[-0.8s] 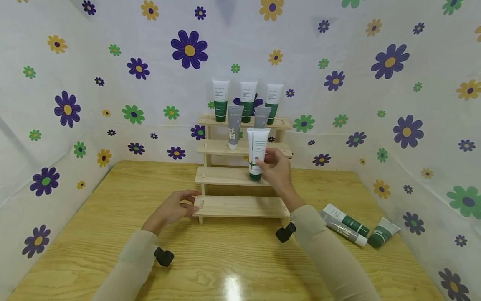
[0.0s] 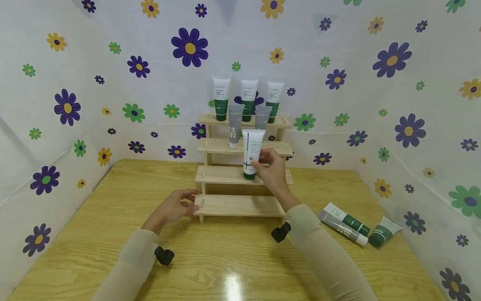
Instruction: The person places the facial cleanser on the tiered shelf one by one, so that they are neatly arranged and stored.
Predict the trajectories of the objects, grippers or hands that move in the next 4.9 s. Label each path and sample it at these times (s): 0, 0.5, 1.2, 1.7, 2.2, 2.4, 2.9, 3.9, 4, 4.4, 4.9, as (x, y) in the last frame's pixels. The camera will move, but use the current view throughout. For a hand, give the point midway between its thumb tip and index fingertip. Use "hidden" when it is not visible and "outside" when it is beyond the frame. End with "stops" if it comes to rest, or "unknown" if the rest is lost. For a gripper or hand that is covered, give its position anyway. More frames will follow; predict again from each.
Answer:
right hand: (255, 156) (253, 158) (252, 159) (252, 159) (252, 159) (252, 159) (264, 157) (323, 190) (328, 194) (339, 202) (346, 212)

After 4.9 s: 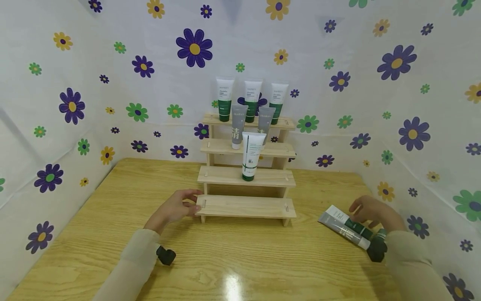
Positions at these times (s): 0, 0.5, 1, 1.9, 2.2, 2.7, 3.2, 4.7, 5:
white and green tube: (349, 222) (348, 221) (347, 220) (342, 206) (338, 202) (325, 197) (316, 194) (298, 190) (293, 190)
right hand: (349, 214) (348, 219) (349, 219) (345, 205) (340, 202) (327, 198) (318, 195) (300, 191) (295, 190)

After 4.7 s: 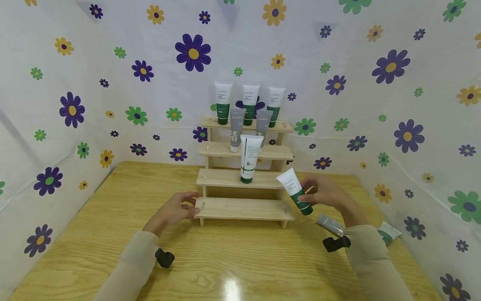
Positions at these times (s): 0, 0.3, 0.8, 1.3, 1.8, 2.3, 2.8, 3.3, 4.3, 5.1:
white and green tube: (295, 191) (290, 191) (280, 191) (272, 190) (263, 189) (253, 190) (246, 189) (237, 189) (225, 189) (218, 192)
right hand: (298, 193) (293, 192) (284, 192) (275, 191) (267, 190) (259, 191) (250, 190) (242, 190) (229, 191) (223, 194)

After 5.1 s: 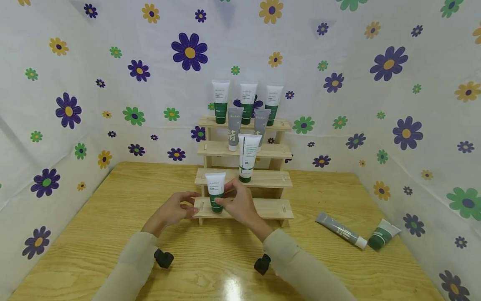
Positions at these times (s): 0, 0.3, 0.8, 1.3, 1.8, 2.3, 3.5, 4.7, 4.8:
right hand: (221, 194) (221, 195) (220, 195) (221, 196) (223, 197) (223, 197) (228, 198) (274, 197) (280, 196)

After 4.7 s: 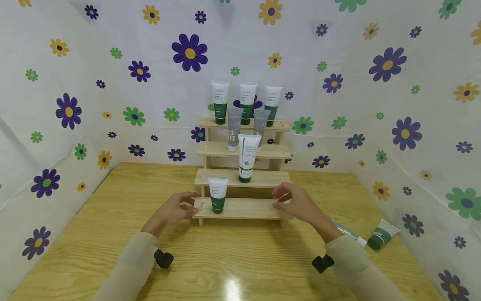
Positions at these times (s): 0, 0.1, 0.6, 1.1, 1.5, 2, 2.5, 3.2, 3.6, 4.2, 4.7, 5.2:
gray tube with white cap: (346, 232) (346, 232) (346, 232) (346, 232) (346, 232) (341, 231) (340, 230) (327, 219) (314, 208) (294, 200) (282, 196) (272, 192)
right hand: (274, 197) (280, 197) (308, 203) (329, 211) (338, 219) (339, 225) (339, 229) (327, 218) (314, 210) (294, 202) (283, 197) (274, 194)

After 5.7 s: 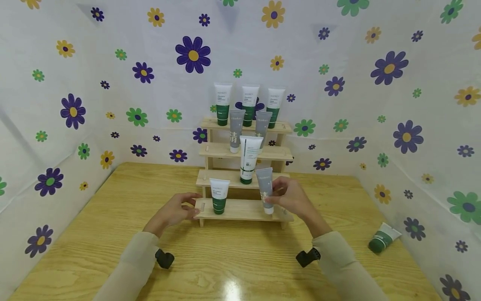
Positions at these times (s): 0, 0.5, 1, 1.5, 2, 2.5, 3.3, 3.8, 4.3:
gray tube with white cap: (266, 191) (257, 193) (252, 194) (249, 194) stops
right hand: (268, 192) (259, 194) (253, 195) (250, 195) (249, 196) (248, 196) (248, 196) (269, 194) (312, 196)

